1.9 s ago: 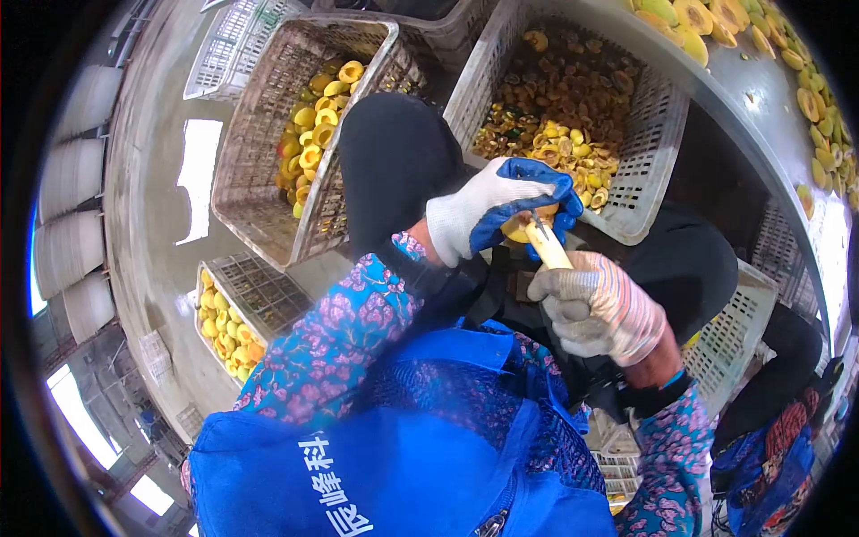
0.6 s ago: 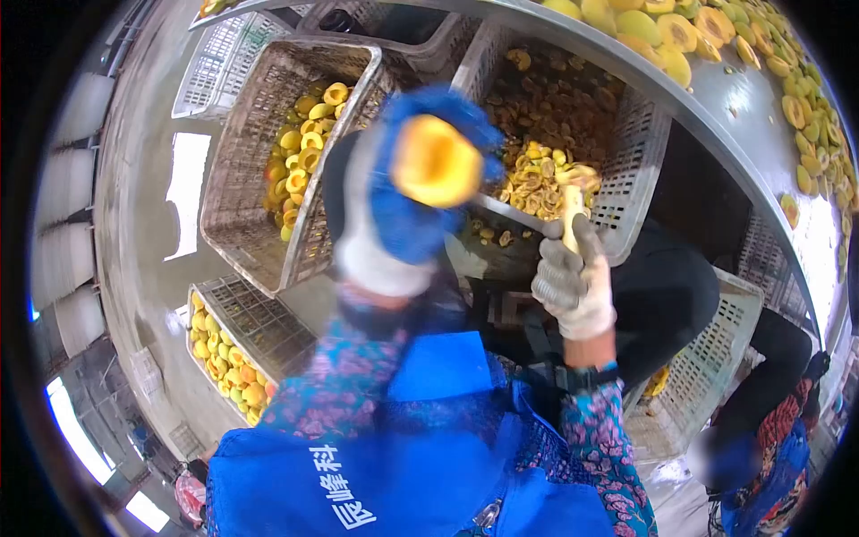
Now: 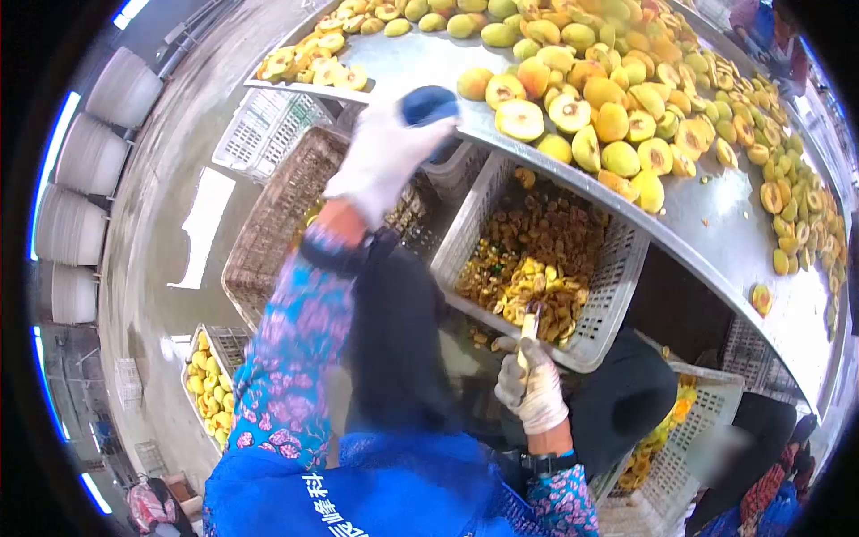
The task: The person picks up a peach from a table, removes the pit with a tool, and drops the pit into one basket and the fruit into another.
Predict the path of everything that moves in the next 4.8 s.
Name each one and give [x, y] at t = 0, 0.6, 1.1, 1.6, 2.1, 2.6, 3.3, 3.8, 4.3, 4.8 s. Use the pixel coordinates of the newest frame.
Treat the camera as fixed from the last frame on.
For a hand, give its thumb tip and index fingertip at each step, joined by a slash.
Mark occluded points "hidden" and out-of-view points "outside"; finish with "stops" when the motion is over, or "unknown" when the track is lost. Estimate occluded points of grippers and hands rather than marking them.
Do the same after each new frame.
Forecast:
wooden-handled pitting tool: [529, 329] [553, 329] [551, 309] [512, 336] [489, 349] [485, 349] [483, 374] [480, 391] [479, 392] [474, 395]
yellow peach half: [519, 119] [541, 94] [491, 317] [466, 316] [470, 318] [470, 320] [473, 347] [476, 366] stops
peach pit: hidden hidden [491, 318] [469, 317] [476, 318] [473, 326] [471, 348] [477, 364] [474, 366] [468, 365]
left hand: [446, 120]/[448, 101] [554, 95]/[555, 92] [456, 277]/[495, 281] [439, 277]/[487, 284] [442, 278]/[486, 285] [473, 307]/[487, 296] [478, 315]/[502, 323] [493, 352]/[503, 351] [491, 337]/[509, 351] [484, 344]/[507, 350]
right hand: [527, 339]/[500, 346] [541, 341]/[531, 342] [527, 319]/[520, 317] [494, 355]/[503, 347] [481, 369]/[498, 360] [472, 373]/[491, 367] [470, 399]/[476, 401] [464, 415]/[466, 418] [478, 413]/[469, 420] [463, 416]/[457, 426]

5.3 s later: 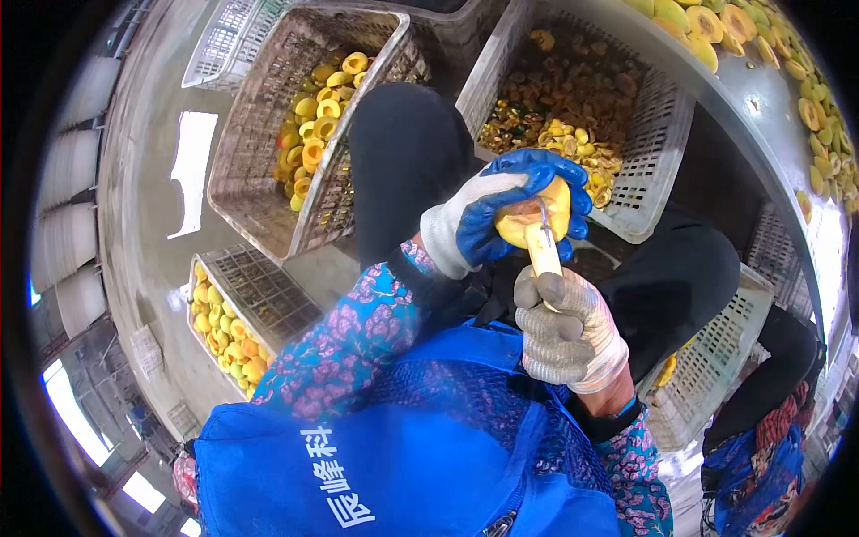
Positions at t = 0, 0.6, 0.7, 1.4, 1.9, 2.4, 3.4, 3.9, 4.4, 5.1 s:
wooden-handled pitting tool: [542, 250] [544, 239] [547, 236] [599, 213] [611, 173] [648, 122] [606, 165] [597, 162] [619, 148] [595, 148]
yellow peach half: [533, 213] [538, 208] [542, 205] [541, 182] [316, 26] [536, 98] hidden hidden hidden hidden
yellow peach half: hidden hidden hidden hidden outside outside outside outside outside [513, 117]
peach pit: [529, 209] [533, 204] [538, 202] [595, 171] hidden hidden hidden hidden hidden hidden
left hand: [535, 161]/[576, 173] [548, 166]/[582, 178] [552, 162]/[579, 171] [555, 144]/[568, 156] outside [494, 12]/[566, 37] [283, 14]/[277, 6] outside outside [477, 84]/[528, 76]
right hand: [554, 278]/[534, 299] [556, 266]/[544, 279] [558, 262]/[540, 279] [592, 237]/[588, 243] [595, 189]/[589, 198] [604, 148]/[610, 108] [588, 182]/[598, 177] [582, 179]/[601, 177] [602, 164]/[605, 164] [558, 167]/[559, 174]

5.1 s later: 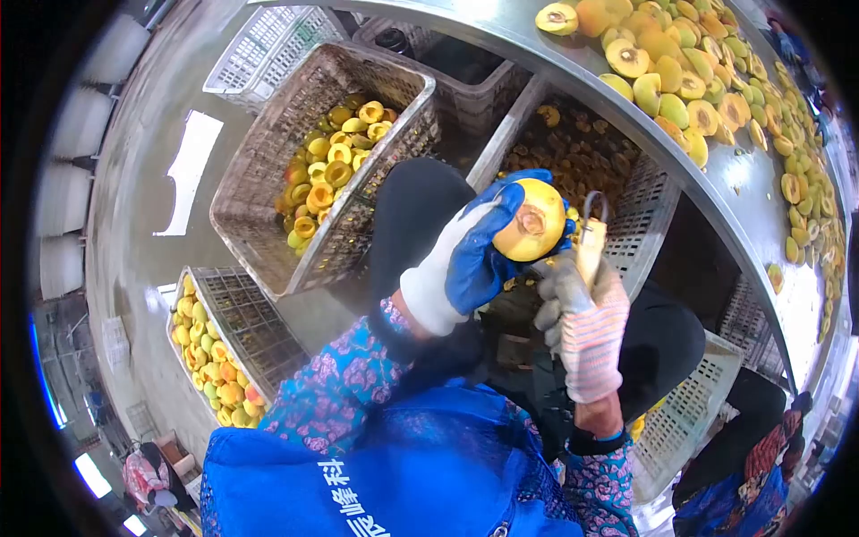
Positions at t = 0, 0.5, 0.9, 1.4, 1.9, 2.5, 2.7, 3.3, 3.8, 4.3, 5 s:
wooden-handled pitting tool: [591, 250] [591, 221] [541, 277] [536, 272] [528, 286] [552, 306] [544, 307] [551, 308] [548, 299] [551, 313] [551, 318]
yellow peach half: [529, 220] [533, 244] [528, 234] [529, 233] [530, 243] [549, 267] [538, 264] [542, 277] [534, 266] [537, 280] [532, 291]
left hand: [505, 188]/[544, 180] [528, 230]/[548, 205] [507, 201]/[538, 199] [507, 196]/[539, 200] [545, 235]/[550, 221] [558, 242]/[578, 239] [554, 250]/[567, 242] [544, 236]/[572, 244] [551, 243]/[563, 237] [529, 229]/[579, 241] [550, 269]/[568, 268]
right hand: [558, 264]/[557, 268] [569, 245]/[585, 230] [522, 297]/[539, 291] [516, 296]/[534, 294] [508, 307]/[515, 306] [550, 340]/[532, 343] [534, 334]/[523, 338] [543, 338]/[532, 339] [538, 333]/[532, 330] [541, 345]/[528, 354] [543, 350]/[546, 361]

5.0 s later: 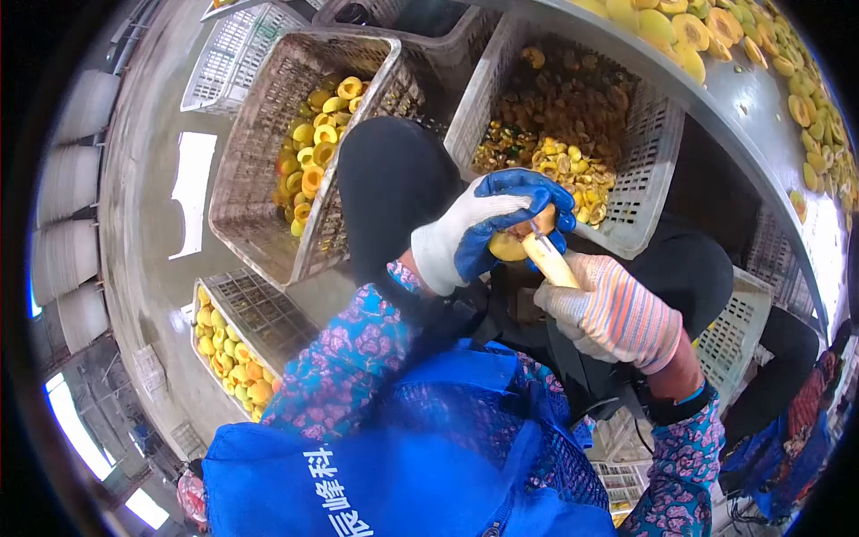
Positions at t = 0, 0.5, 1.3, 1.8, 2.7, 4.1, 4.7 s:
wooden-handled pitting tool: [549, 260] [572, 250] [578, 211] [588, 198] [552, 213] [581, 182] [550, 209]
yellow peach half: [589, 7] [589, 7] [589, 7] [573, 40] [513, 159] [537, 185] [507, 164]
left hand: [537, 203]/[561, 201] [560, 209]/[575, 204] outside [607, 16]/outside [479, 121]/[533, 108] [524, 144]/[559, 150] [475, 127]/[522, 125]
right hand: [544, 299]/[550, 312] [589, 276]/[593, 259] [585, 198]/[560, 215] [579, 199]/[567, 216] [541, 237]/[558, 214] [552, 191]/[560, 191] [521, 229]/[536, 224]

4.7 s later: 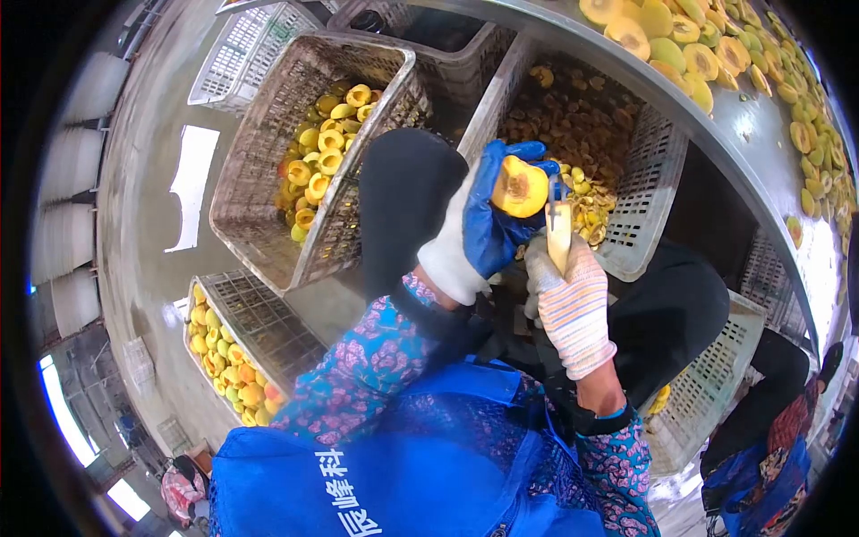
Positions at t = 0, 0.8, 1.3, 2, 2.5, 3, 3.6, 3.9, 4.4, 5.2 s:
wooden-handled pitting tool: [558, 232] [531, 242] [552, 274] [557, 285] [557, 304] [564, 262] [611, 224] [594, 230] [601, 243] [697, 218]
yellow peach half: [519, 187] [516, 198] [542, 235] [543, 253] [535, 282] [558, 231] [561, 214] [439, 88] hidden hidden
yellow peach half: [627, 36] [627, 36] [627, 36] [627, 36] [627, 36] [627, 36] [627, 36] [627, 36] [622, 43] [611, 188]
left hand: [491, 148]/[536, 149] [530, 179]/[537, 175] [572, 202]/[570, 228] [573, 208]/[575, 244] [586, 259]/[568, 282] [574, 183]/[576, 201] [566, 167]/[574, 193] [398, 44]/[427, 36] [703, 79]/[672, 43] [681, 235]/[701, 168]
right hand: [529, 251]/[543, 246] [512, 279]/[537, 262] [531, 303]/[535, 304] [543, 322]/[556, 323] [549, 337]/[552, 343] [564, 280]/[556, 290] [615, 244]/[593, 242] [590, 237]/[566, 254] [587, 250]/[583, 258] [716, 220]/[668, 210]

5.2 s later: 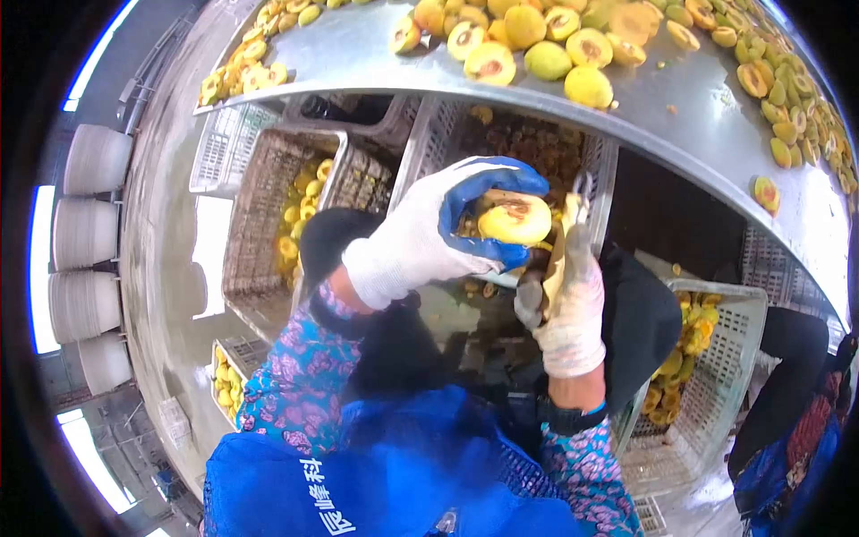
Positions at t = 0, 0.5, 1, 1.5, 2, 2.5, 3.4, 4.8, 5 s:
wooden-handled pitting tool: [569, 231] [472, 255] [457, 287] [453, 285] [446, 289] [471, 242] [446, 292] [436, 328] [432, 324]
yellow peach half: [514, 219] [456, 275] [451, 241] [447, 247] [445, 250] [461, 269] [450, 256] [457, 288] [451, 291]
left hand: [518, 261]/[530, 182] [394, 250]/[447, 238] [384, 226]/[428, 221] [391, 236]/[422, 227] [397, 233]/[427, 230] [402, 243]/[443, 240] [390, 234]/[429, 224] [436, 273]/[457, 283] [426, 268]/[454, 282]
right hand: [585, 227]/[541, 231] [451, 276]/[462, 262] [446, 310]/[464, 302] [445, 318]/[461, 298] [434, 311]/[448, 305] [458, 263]/[476, 243] [428, 318]/[450, 309] [429, 362]/[434, 368] [429, 359]/[430, 365]

